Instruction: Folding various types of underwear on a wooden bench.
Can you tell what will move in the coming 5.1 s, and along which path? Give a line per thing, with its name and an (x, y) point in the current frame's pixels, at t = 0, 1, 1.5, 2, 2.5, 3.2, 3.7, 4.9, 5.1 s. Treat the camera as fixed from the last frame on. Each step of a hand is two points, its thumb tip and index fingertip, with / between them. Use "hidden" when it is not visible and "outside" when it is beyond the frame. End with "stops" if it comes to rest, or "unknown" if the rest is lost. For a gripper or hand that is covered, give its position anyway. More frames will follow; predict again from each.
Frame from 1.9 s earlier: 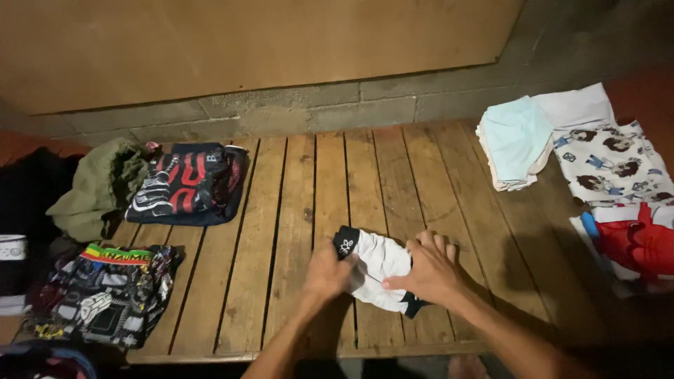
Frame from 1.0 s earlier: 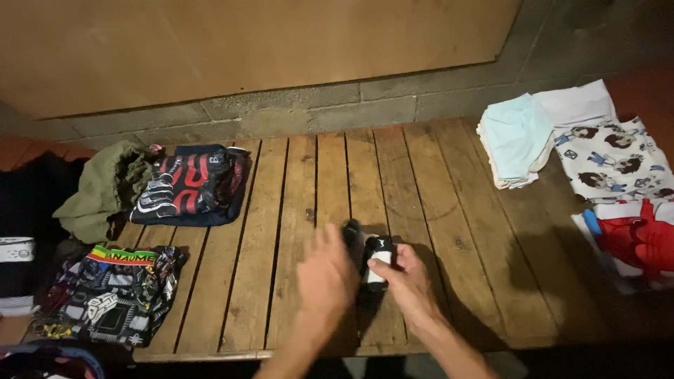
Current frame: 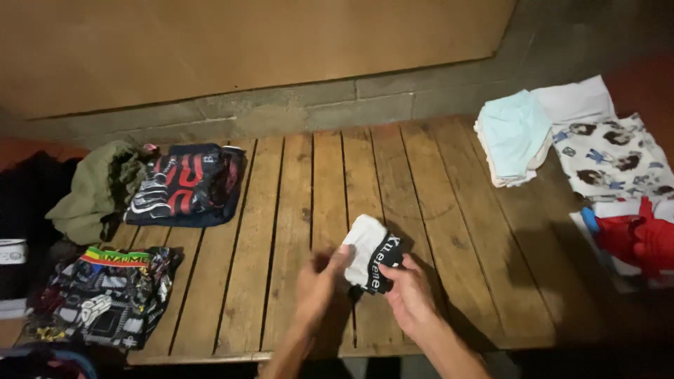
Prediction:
white briefs with black waistband: (372, 256) (344, 252) (292, 255) (209, 223) (104, 253) (61, 306) (66, 300) (63, 307) (63, 307)
black patterned boxers with rainbow waistband: (105, 297) (105, 297) (57, 307) (131, 261) (169, 274) (149, 251) (155, 241) (139, 233) (150, 237)
left hand: (343, 250)/(338, 250) (338, 260)/(302, 243) (154, 259)/(125, 261) (177, 239)/(157, 247) (103, 262)/(106, 260) (59, 299)/(32, 298) (89, 320)/(78, 309) (144, 239)/(104, 221) (39, 309)/outside
right hand: (381, 265)/(380, 250) (354, 255)/(362, 210) (293, 245)/(314, 218) (224, 215)/(231, 198) (115, 243)/(133, 229) (83, 285)/(81, 262) (108, 274)/(108, 245) (127, 221)/(119, 193) (7, 312)/outside

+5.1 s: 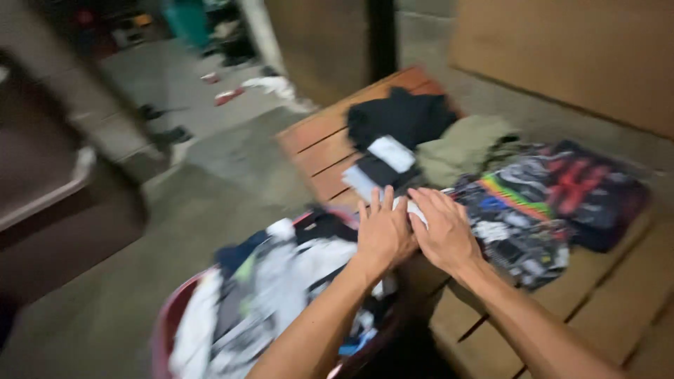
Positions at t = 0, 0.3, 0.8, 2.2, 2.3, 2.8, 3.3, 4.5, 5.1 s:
light gray boxer briefs with lettered waistband: (274, 295) (275, 313) (297, 288) outside outside outside outside outside outside
left hand: (412, 223)/(400, 194) (277, 259)/(271, 243) (331, 224)/(329, 229) outside outside outside outside outside outside
right hand: (412, 216)/(412, 190) (315, 276)/(310, 249) (328, 251)/(317, 221) outside outside outside outside outside outside

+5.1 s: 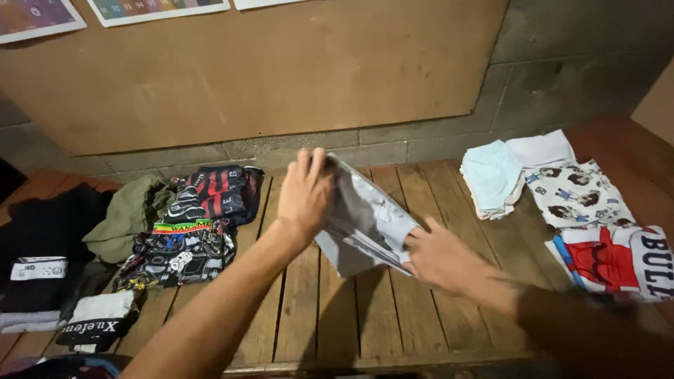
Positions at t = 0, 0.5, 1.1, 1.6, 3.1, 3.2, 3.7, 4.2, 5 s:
light gray boxer briefs with lettered waistband: (363, 223) (355, 246) (384, 212) (388, 216) (376, 224) (379, 229) (380, 246) (376, 252) (365, 245)
left hand: (322, 192)/(320, 176) (325, 207)/(334, 205) (322, 189)/(330, 179) (308, 160)/(303, 168) (366, 264)/(366, 248) (367, 283)/(364, 261) (342, 240)/(338, 246) (323, 251)/(322, 250) (334, 301)/(341, 287)
right hand: (416, 268)/(430, 262) (430, 304)/(433, 294) (455, 222)/(438, 189) (476, 192)/(481, 202) (409, 266)/(411, 242) (426, 285)/(428, 248) (412, 307)/(409, 276) (409, 222)/(408, 212) (415, 304)/(411, 294)

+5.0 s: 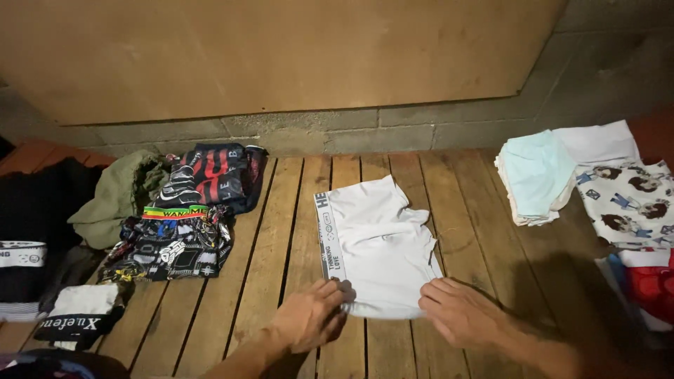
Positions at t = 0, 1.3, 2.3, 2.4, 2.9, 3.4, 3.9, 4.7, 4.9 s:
light gray boxer briefs with lettered waistband: (379, 249) (378, 235) (375, 246) (367, 257) (360, 268) (359, 242) (362, 246) (156, 306) (102, 323)
left hand: (341, 315)/(349, 296) (323, 204)/(324, 197) (333, 300)/(341, 262) (339, 329)/(353, 286) (347, 338)/(355, 293) (341, 225)/(345, 229) (349, 234)/(325, 232) (134, 285)/(135, 277) (79, 301)/(85, 282)
right hand: (433, 322)/(430, 311) (387, 189)/(387, 185) (395, 283)/(385, 260) (404, 283)/(387, 258) (390, 310)/(377, 302) (380, 234)/(370, 247) (371, 247)/(400, 229) (168, 282)/(173, 266) (112, 307)/(107, 302)

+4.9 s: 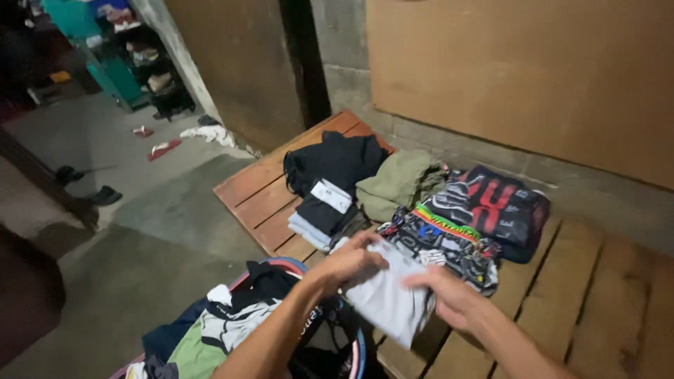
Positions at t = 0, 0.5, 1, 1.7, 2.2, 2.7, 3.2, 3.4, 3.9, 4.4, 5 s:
light gray boxer briefs with lettered waistband: (388, 288) (349, 231) (329, 201) stops
white briefs with black waistband: (242, 321) (242, 321) (248, 321) (255, 321) (290, 324) outside outside outside outside outside outside
left hand: (385, 262)/(385, 245) (326, 222)/(322, 208) (330, 193)/(327, 179) (269, 261)/(259, 253) (267, 293)/(262, 267) (447, 260)/(457, 264) (624, 281)/(629, 291) outside outside (575, 360)/(573, 334) outside
right hand: (403, 282)/(390, 271) (362, 221)/(361, 218) (339, 198)/(336, 185) (298, 260)/(290, 242) (370, 249)/(351, 236) outside outside outside outside outside outside

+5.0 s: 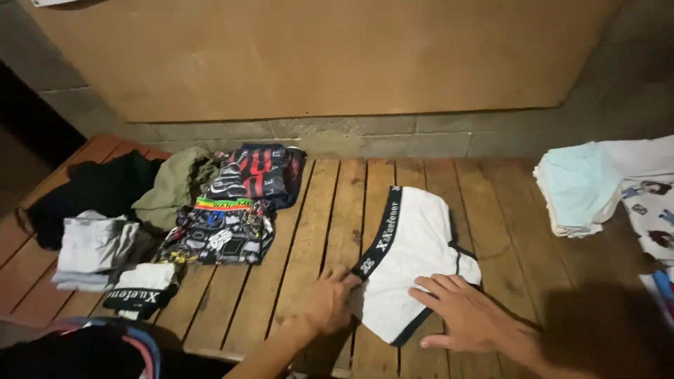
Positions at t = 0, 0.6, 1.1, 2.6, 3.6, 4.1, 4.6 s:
white briefs with black waistband: (409, 263) (397, 261) (393, 258) (389, 251) (390, 250) (392, 252) (399, 272)
left hand: (347, 318)/(363, 286) (371, 309)/(380, 287) (413, 270)/(397, 266) (342, 264)/(351, 263) (357, 220)/(356, 205) (360, 212)/(361, 208) (374, 276)/(356, 272)
right hand: (422, 343)/(407, 290) (467, 313)/(429, 280) (414, 243)/(409, 246) (420, 279)/(415, 266) (414, 229)/(422, 219) (414, 221)/(417, 215) (408, 272)/(428, 250)

